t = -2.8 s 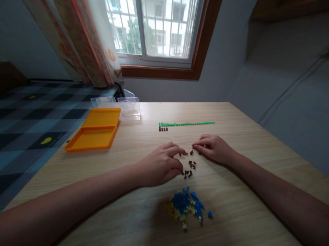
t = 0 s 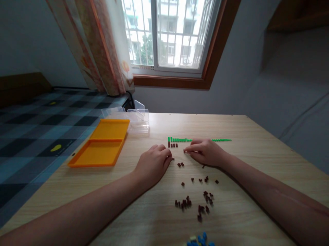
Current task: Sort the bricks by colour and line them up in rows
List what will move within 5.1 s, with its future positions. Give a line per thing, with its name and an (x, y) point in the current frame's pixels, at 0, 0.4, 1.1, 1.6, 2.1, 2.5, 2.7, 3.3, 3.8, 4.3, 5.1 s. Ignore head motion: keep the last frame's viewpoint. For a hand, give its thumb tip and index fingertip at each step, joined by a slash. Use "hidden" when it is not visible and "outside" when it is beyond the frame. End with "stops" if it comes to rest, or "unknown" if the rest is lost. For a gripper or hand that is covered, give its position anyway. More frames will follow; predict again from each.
thin brown brick: (185, 151) (180, 146) (179, 146) (179, 146) (179, 146) (179, 146) (179, 146) (179, 146) (179, 146) (180, 145) (186, 153)
thin brown brick: (203, 167) (203, 167) (203, 167) (203, 167) (203, 167) (201, 166) (195, 160) (191, 158) (187, 161) stops
right hand: (189, 152)/(185, 153) (185, 148)/(180, 147) (184, 148)/(179, 147) (184, 147)/(179, 146) (202, 162)/(200, 161) (205, 164)/(201, 165) (198, 156)/(194, 160) (195, 158)/(192, 159) (193, 154)/(190, 153) (186, 149)/(179, 145) (189, 164)/(180, 167)

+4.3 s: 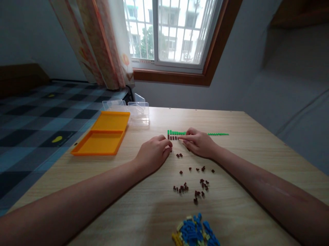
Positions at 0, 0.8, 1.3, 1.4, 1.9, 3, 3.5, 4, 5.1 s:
thin brown brick: (178, 138) (184, 145) (188, 149) stops
small brown brick: (178, 156) (178, 156) (179, 141) stops
small brown brick: (181, 155) (181, 156) (181, 142) (182, 140) stops
right hand: (184, 142)/(177, 138) (187, 155)/(178, 157) (187, 143)/(179, 142) (187, 141)/(180, 139) (185, 141)/(178, 140) (185, 141)/(177, 139) (187, 140)/(182, 141) stops

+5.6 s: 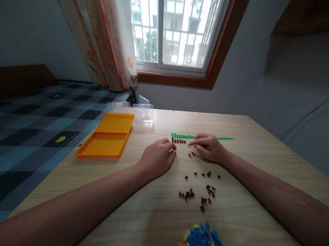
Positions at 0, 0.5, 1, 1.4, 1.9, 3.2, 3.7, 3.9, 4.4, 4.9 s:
thin brown brick: (193, 154) (193, 154) (193, 154) (193, 154) (193, 154) (189, 142) stops
thin brown brick: (190, 156) (189, 155) (188, 143) stops
right hand: (196, 146)/(188, 147) (197, 154)/(190, 157) (193, 143)/(188, 144) stops

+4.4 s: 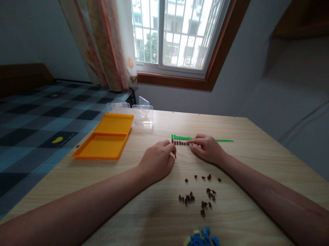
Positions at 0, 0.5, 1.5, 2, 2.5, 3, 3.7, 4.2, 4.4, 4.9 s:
thin brown brick: (175, 156) (175, 156) (175, 156) (175, 156) (176, 156) (189, 150) (191, 144) stops
right hand: (193, 145)/(187, 144) (194, 144)/(187, 144) (195, 144)/(188, 145) (196, 145)/(189, 146) (188, 158)/(177, 157) (193, 152)/(190, 154) (193, 144)/(190, 145) stops

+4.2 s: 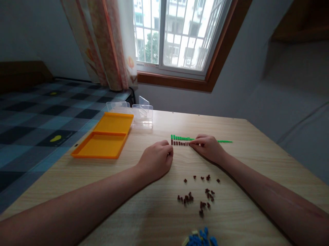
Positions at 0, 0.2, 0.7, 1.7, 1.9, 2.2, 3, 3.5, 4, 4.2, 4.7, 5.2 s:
small square brown brick: (185, 180) (185, 180) (185, 180) (186, 181) (187, 180) (187, 177) (186, 165) (186, 166) (189, 164) stops
small square brown brick: (208, 178) (208, 178) (208, 178) (208, 178) (208, 178) (208, 178) (209, 176) (206, 169) (202, 164) stops
left hand: (170, 154)/(170, 160) (170, 154)/(170, 159) (169, 154)/(170, 159) (177, 179)/(187, 185) (177, 178)/(188, 183) (180, 177)/(188, 181) (181, 166)/(186, 164) (181, 166)/(186, 166) (182, 168)/(190, 164) (181, 168)/(189, 166) (185, 189)/(172, 188) (181, 195)/(171, 189)
right hand: (191, 144)/(189, 146) (191, 144)/(189, 145) (191, 144)/(189, 145) (200, 154)/(198, 154) (204, 160)/(203, 162) (208, 156)/(204, 159) (212, 179)/(207, 175) (207, 171)/(204, 171) (208, 168)/(204, 168) (217, 186)/(212, 187) (215, 203)/(209, 204) (207, 207)/(204, 207)

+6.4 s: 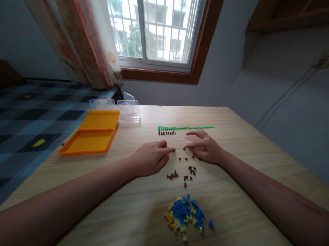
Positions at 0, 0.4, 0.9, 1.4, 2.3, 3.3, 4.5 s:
small square brown brick: (174, 150) (173, 150) (173, 152) (172, 151) (173, 152) (172, 151) (179, 134)
small square brown brick: (184, 149) (183, 143) (178, 135) (179, 135) (177, 134) stops
right hand: (190, 149)/(185, 149) (184, 143)/(183, 143) (180, 135)/(179, 136) (180, 135)/(179, 134) (180, 133)/(177, 134) (175, 152)/(174, 152) (180, 133)/(179, 135)

